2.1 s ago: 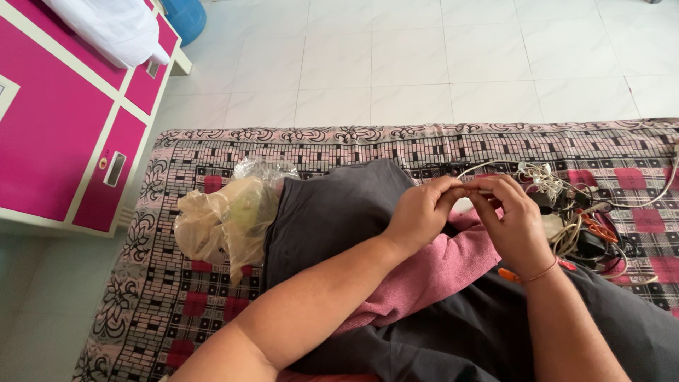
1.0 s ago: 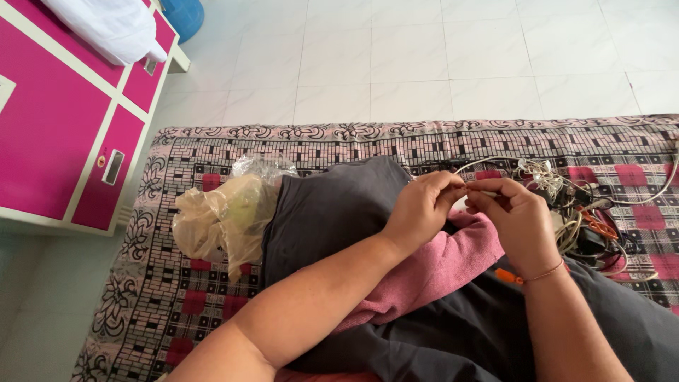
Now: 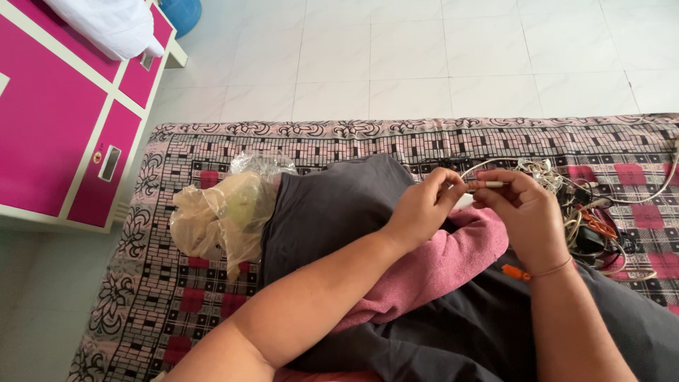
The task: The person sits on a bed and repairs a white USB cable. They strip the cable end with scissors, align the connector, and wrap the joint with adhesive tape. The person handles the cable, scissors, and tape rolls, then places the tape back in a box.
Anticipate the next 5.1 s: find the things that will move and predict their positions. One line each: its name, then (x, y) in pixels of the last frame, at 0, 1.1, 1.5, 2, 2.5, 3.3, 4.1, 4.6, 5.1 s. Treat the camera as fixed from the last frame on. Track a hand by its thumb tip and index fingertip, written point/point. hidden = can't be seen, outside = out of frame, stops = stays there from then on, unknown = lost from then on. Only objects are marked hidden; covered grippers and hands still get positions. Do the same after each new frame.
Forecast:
left hand: (462, 188)/(457, 184) (461, 183)/(461, 179) (460, 185)/(462, 182) (458, 177)/(461, 171) (467, 190)/(470, 184) (465, 187)/(464, 184) (475, 195)/(470, 182) (460, 182)/(453, 182) (435, 167)/(442, 169)
right hand: (482, 194)/(482, 177) (472, 193)/(478, 183) (470, 194)/(471, 184) (504, 174)/(486, 171) (493, 185)/(481, 190) (487, 190)/(479, 182) (492, 186)/(485, 194) (482, 205)/(484, 193) (485, 207)/(500, 201)

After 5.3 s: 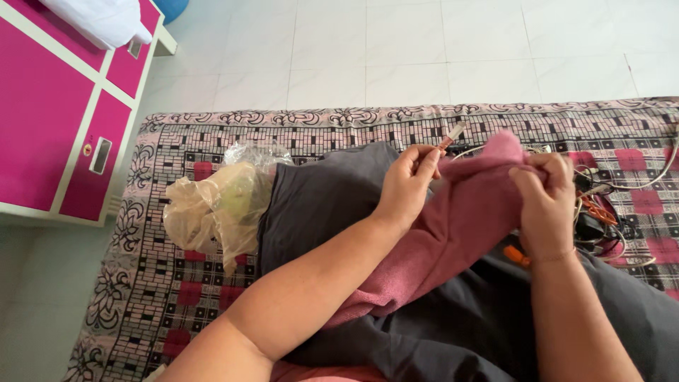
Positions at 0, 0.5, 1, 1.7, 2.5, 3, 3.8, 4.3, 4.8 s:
white USB cable: (469, 151) (481, 145) (611, 186) (473, 150) (386, 165) (441, 168) (420, 150) (415, 146) (363, 141)
pink cloth: (446, 228) (437, 242) (444, 235) (422, 252) (395, 262) (402, 265) stops
left hand: (436, 155)/(441, 157) (463, 182)/(465, 177) (454, 170)/(452, 166) (456, 173)/(456, 166) (310, 102)/(321, 101) (436, 142)/(445, 151) (384, 112)/(413, 118) (390, 119)/(409, 103) (401, 127)/(427, 115)
right hand: (515, 166)/(524, 169) (477, 172)/(474, 172) (477, 180)/(474, 161) (444, 192)/(445, 164) (433, 209)/(433, 190) (448, 189)/(452, 173) (461, 184)/(468, 175) (469, 178)/(474, 171) (463, 178)/(468, 171)

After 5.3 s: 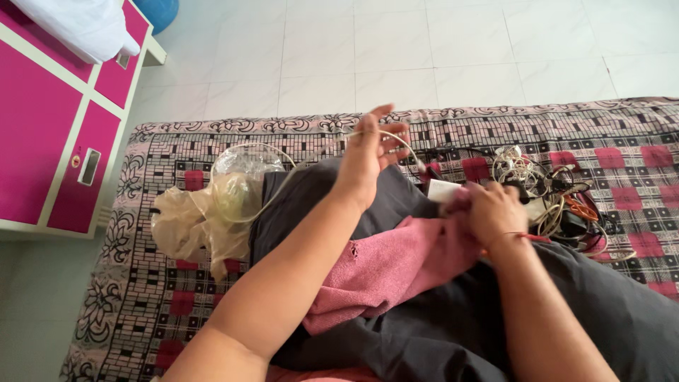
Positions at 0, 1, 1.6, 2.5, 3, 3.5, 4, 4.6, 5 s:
white USB cable: (286, 159) (412, 132) (426, 206) (417, 180) (427, 148) (420, 105) (445, 162) (422, 134) (398, 129)
black neckband earphones: hidden hidden hidden hidden hidden hidden (489, 143) (462, 160) (431, 162)
left hand: (371, 115)/(394, 110) (364, 120)/(384, 130) (430, 159)/(433, 160) (316, 117)/(320, 113) (401, 151)/(399, 130) (404, 137)/(407, 133) (405, 143)/(410, 142) (441, 176)/(439, 170) (435, 172)/(440, 170)
right hand: (467, 201)/(462, 187) (522, 162)/(533, 148) (542, 156)/(541, 145) (484, 221)/(477, 212) (457, 158)/(459, 151) (446, 154)/(454, 154) (476, 153)/(474, 145) (469, 174)/(455, 159) (442, 190)/(440, 178)

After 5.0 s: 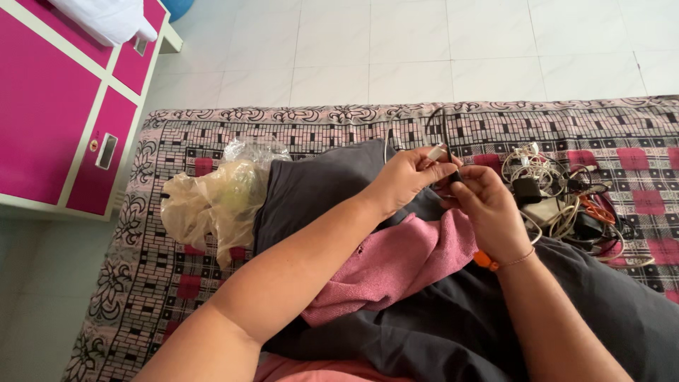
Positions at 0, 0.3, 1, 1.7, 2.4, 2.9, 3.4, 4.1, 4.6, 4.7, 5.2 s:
white USB cable: (416, 122) (417, 123) (425, 129) (429, 139) (430, 148) (455, 121) (441, 114) stops
black neckband earphones: (448, 157) (448, 160) (451, 158) (448, 155) (450, 181) (483, 156) (475, 158) (470, 159) (468, 161) (467, 158) (460, 160)
left hand: (452, 167)/(457, 165) (451, 168)/(453, 168) (455, 173)/(443, 171) (450, 168)/(447, 168) (452, 161)/(452, 155) (461, 183)/(456, 180) (459, 175)/(457, 172) (457, 174)/(451, 175) (456, 176)/(451, 178) (456, 174)/(450, 178) (453, 175)/(443, 182)
right hand: (458, 186)/(456, 174) (469, 180)/(463, 176) (456, 190)/(461, 179) (462, 187)/(458, 176) (469, 183)/(448, 177) (493, 172)/(481, 160) (486, 177)/(479, 163) (476, 179)/(474, 166) (473, 182)/(470, 171) (472, 180)/(470, 168) (472, 181)/(463, 171)

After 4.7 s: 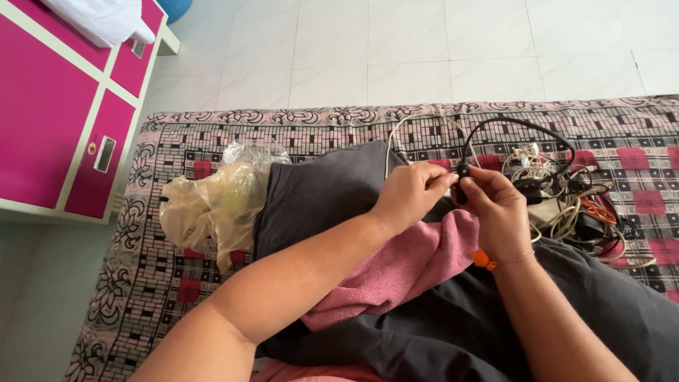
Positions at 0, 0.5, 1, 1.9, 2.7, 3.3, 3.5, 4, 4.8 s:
black neckband earphones: (465, 160) (458, 162) (456, 160) (458, 162) (475, 158) (473, 157) (465, 159) (520, 133) (624, 85)
left hand: (454, 176)/(448, 180) (450, 177)/(441, 184) (450, 181)/(442, 189) (452, 182)/(451, 189) (449, 183)/(450, 185) (454, 187)/(455, 189) (457, 186)/(454, 191) (448, 187)/(443, 194) (439, 160)/(445, 172)
right hand: (470, 182)/(467, 169) (469, 183)/(461, 173) (467, 183)/(460, 167) (467, 185)/(460, 164) (482, 176)/(478, 160) (483, 177)/(478, 162) (469, 180)/(464, 168) (504, 158)/(494, 158) (639, 97)/(620, 104)

